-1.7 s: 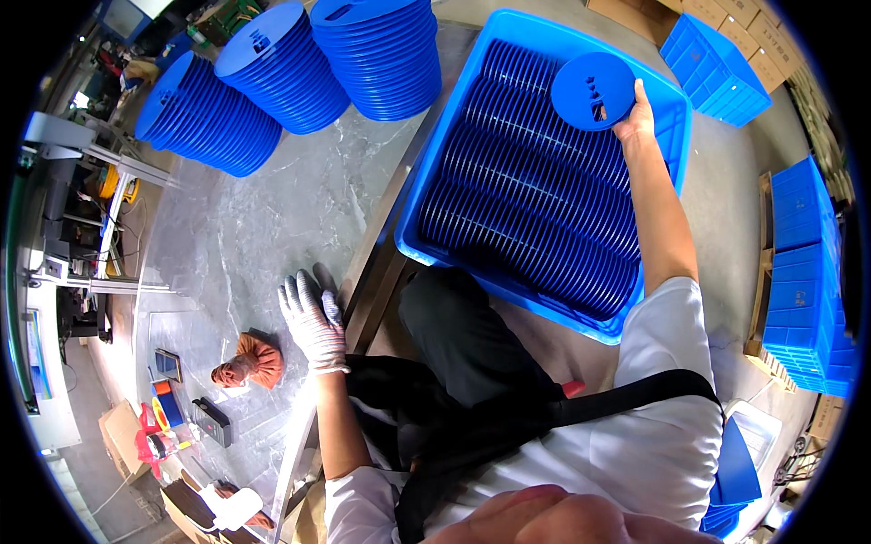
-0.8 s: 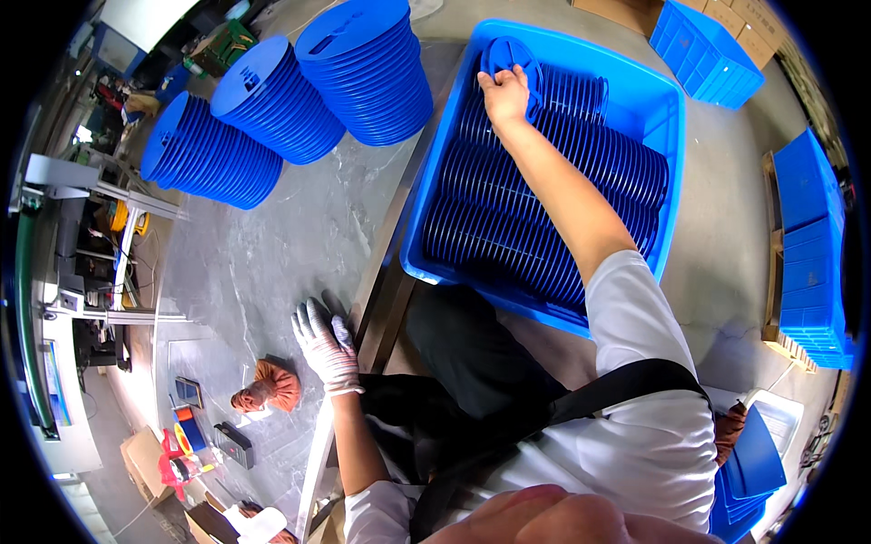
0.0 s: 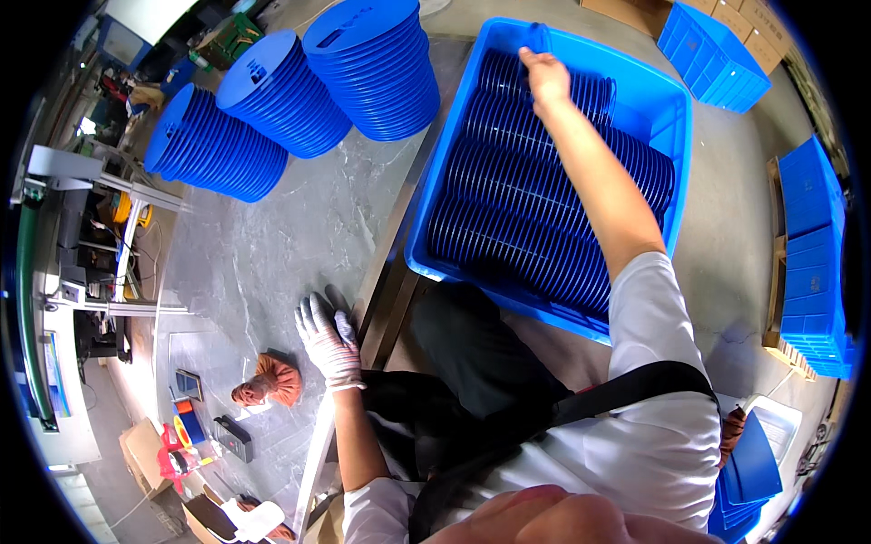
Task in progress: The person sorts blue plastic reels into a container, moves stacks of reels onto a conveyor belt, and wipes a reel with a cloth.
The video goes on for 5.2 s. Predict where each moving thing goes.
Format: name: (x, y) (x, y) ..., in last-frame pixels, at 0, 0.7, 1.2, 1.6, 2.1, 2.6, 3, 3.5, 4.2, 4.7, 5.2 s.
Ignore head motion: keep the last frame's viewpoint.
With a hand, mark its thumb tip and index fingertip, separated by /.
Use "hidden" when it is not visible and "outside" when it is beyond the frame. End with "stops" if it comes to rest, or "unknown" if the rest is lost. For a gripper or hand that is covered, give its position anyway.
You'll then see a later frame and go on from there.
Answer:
blue plastic reel: (539, 52) (611, 99) (613, 98) (609, 103) (615, 79) hidden hidden hidden hidden hidden hidden
stack of blue reels: (376, 68) (376, 68) (376, 68) (376, 68) (376, 68) (376, 68) (376, 68) (390, 65) (319, 155) (276, 212) (276, 212)
left hand: (339, 314)/(313, 298) (342, 316)/(315, 299) (340, 318)/(314, 301) (342, 316)/(314, 299) (343, 316)/(315, 298) (348, 311)/(320, 295) (351, 309)/(321, 292) (360, 313)/(328, 298) (351, 308)/(322, 293) (382, 460)/(365, 446) (389, 479)/(378, 467)
right hand: (515, 50)/(520, 60) (621, 94)/(632, 98) (607, 98)/(612, 107) (603, 103)/(611, 111) (623, 59)/(629, 64) (596, 84)/(607, 76) (462, 57)/(453, 67) (451, 52)/(434, 61) (383, 124)/(370, 135) (368, 230)/(370, 195) (456, 354)/(439, 348)

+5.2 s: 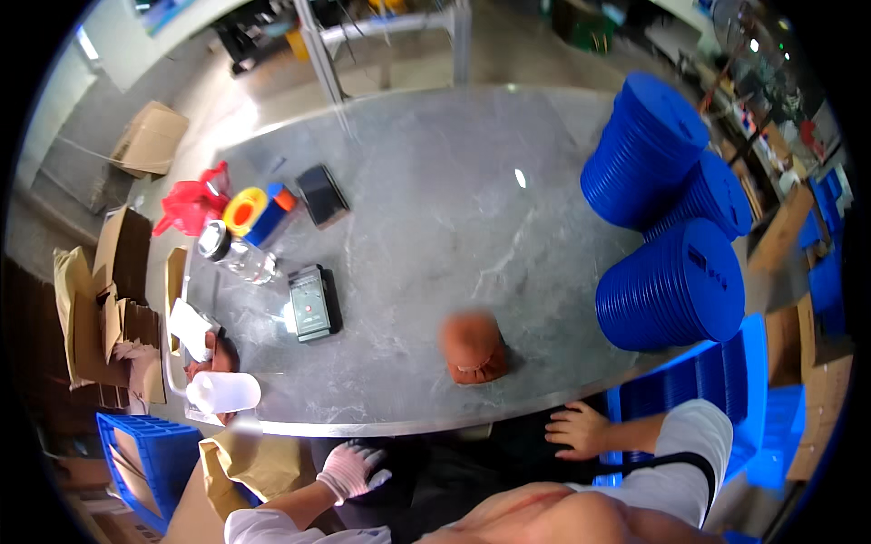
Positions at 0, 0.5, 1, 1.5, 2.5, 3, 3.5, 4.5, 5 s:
stack of blue reels: hidden hidden hidden outside outside hidden outside (536, 290) (531, 219)
stack of blue reels: hidden hidden outside outside outside outside hidden hidden (562, 216)
left hand: (387, 475)/(380, 453) (461, 500)/(457, 487) outside outside unknown
right hand: (558, 455)/(550, 438) (525, 505)/(525, 492) (533, 47)/(497, 36) unknown

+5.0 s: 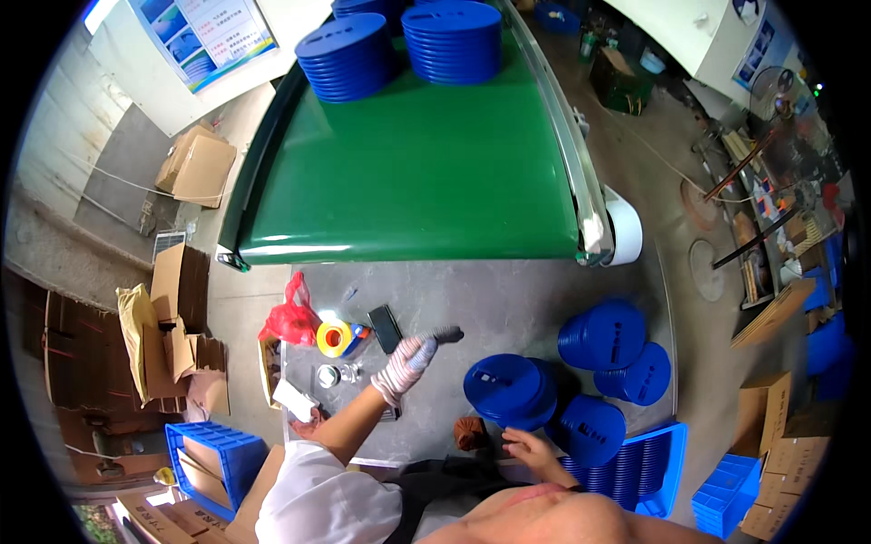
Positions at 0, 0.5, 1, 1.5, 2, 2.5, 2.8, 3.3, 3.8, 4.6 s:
stack of blue reels: (506, 388) (512, 412) (531, 373) stops
stack of blue reels: (452, 41) (452, 41) (452, 41) (452, 41) (452, 41) (452, 41) (459, 51) (452, 1) (337, 33) (354, 24)
stack of blue reels: (346, 57) (346, 57) (346, 57) (346, 57) (346, 57) (346, 57) (346, 57) (346, 57) (354, 80) (379, 94)
left hand: (435, 344)/(453, 332) (399, 343)/(398, 335) (392, 398)/(389, 391) (389, 416)/(388, 409) (405, 410)/(417, 396) (405, 118)/(413, 91) (408, 98)/(421, 72) outside (275, 26)/(295, 28) (289, 61)/(325, 50)
right hand: (509, 449)/(507, 431) (521, 394)/(523, 387) (512, 390)/(515, 378) (546, 413)/(549, 406) (541, 421)/(535, 414) (520, 35)/(524, 65) (500, 15)/(486, 39) outside outside/(350, 3) (424, 28)/(405, 50)

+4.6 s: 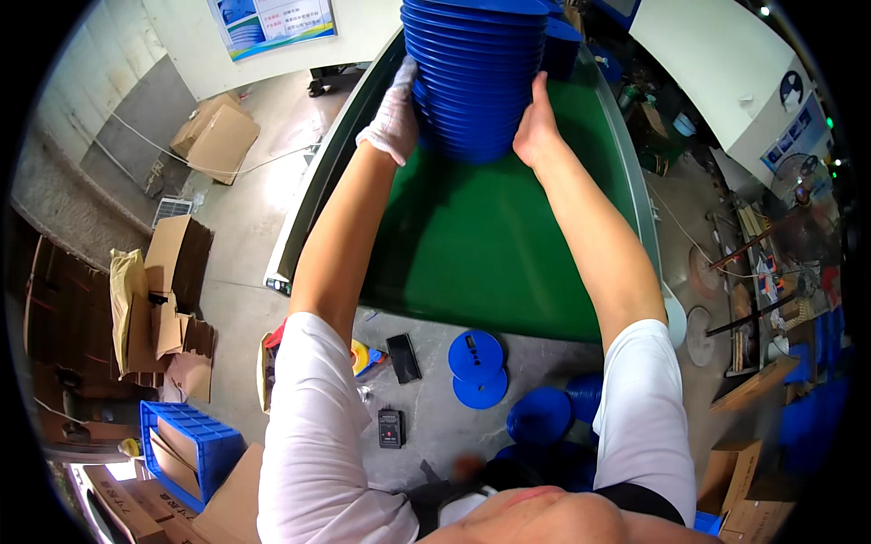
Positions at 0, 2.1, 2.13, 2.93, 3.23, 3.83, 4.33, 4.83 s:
stack of blue reels: (475, 41) (446, 453) (446, 453) (438, 450) stops
stack of blue reels: (472, 122) (447, 425) (446, 425) (439, 428) stops
blue plastic reel: (476, 355) (499, 350) (498, 349) (497, 374) (484, 271) (528, 285) (513, 514) (478, 543)
blue plastic reel: (480, 389) (480, 389) (480, 389) (483, 397) (452, 303) (480, 325) hidden hidden
blue plastic reel: (442, 298) (442, 298) (442, 298) (442, 298) (442, 298) (472, 335) hidden hidden
left hand: (393, 57)/(430, 57) (401, 454)/(412, 442) (400, 456)/(411, 444) (392, 458)/(399, 451) (399, 468)/(404, 462) (408, 499)/(413, 494) (463, 493)/(475, 485) (466, 541)/(475, 526)
right hand: (545, 72)/(508, 82) (509, 345)/(530, 343) (506, 347)/(529, 341) (506, 363)/(506, 356) (490, 286)/(490, 284) (530, 311)/(520, 306) (535, 503)/(534, 491) (509, 531)/(502, 522)

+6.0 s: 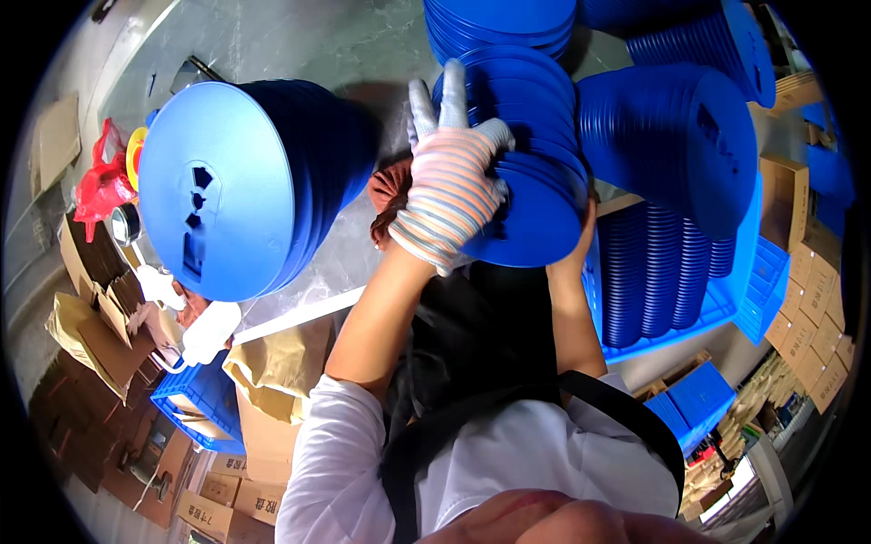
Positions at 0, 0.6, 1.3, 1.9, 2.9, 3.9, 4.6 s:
stack of blue reels: (520, 136) (535, 224) (462, 376) (460, 380) (435, 404) (458, 433) (467, 380)
blue plastic reel: (524, 218) (515, 200) (447, 365) (468, 363) (460, 381) (470, 398) (465, 342)
blue spoked plastic reel: hidden hidden (510, 193) (535, 145) hidden hidden hidden
left hand: (488, 180)/(505, 142) (508, 169)/(514, 131) (418, 365)/(411, 353) (436, 352)/(433, 338) (431, 374)/(417, 364) (451, 402)/(406, 334) (456, 337)/(442, 302)
right hand: (556, 206)/(580, 187) (577, 217)/(577, 187) (563, 254)/(557, 236) (565, 196)/(568, 187) (440, 331)/(420, 307) (511, 398)/(480, 345) (504, 324)/(499, 312)

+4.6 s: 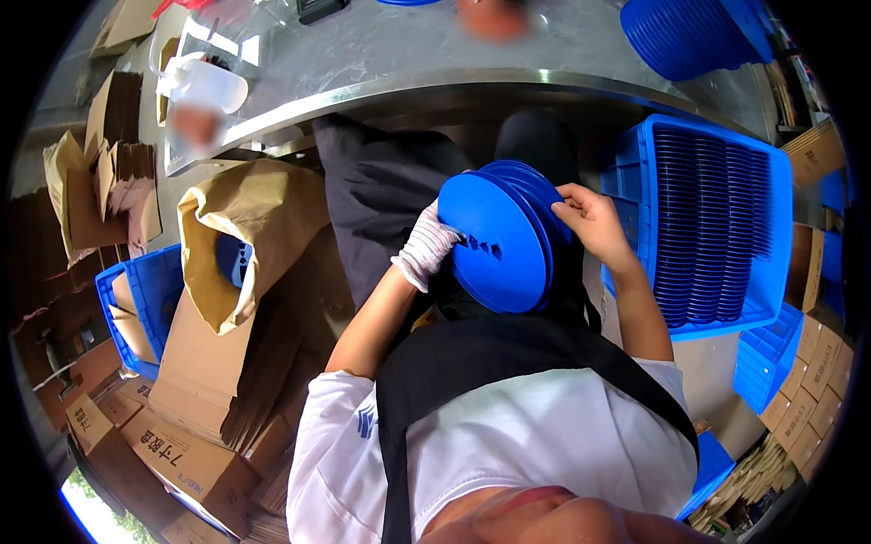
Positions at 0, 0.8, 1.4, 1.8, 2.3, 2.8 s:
stack of blue reels: (504, 237) (484, 241) (339, 199) (335, 201) (369, 194) (364, 167)
blue plastic reel: (490, 245) (475, 246) (324, 205) (331, 202) (369, 194) (366, 169)
blue plastic reel: (540, 211) (578, 40) (587, 31) stops
reddish-brown cloth pad: (493, 16) (493, 16) outside (485, 61) (428, 152) (358, 246)
left hand: (482, 226)/(472, 186) (452, 236)/(454, 200) (317, 244)/(317, 221) (325, 243)/(322, 224) (344, 253)/(335, 207) (360, 240)/(330, 214)
right hand: (551, 208)/(545, 198) (631, 71)/(627, 67) (486, 21)/outside (505, 48)/(482, 36) (461, 129)/(435, 121) (379, 216)/(373, 203)

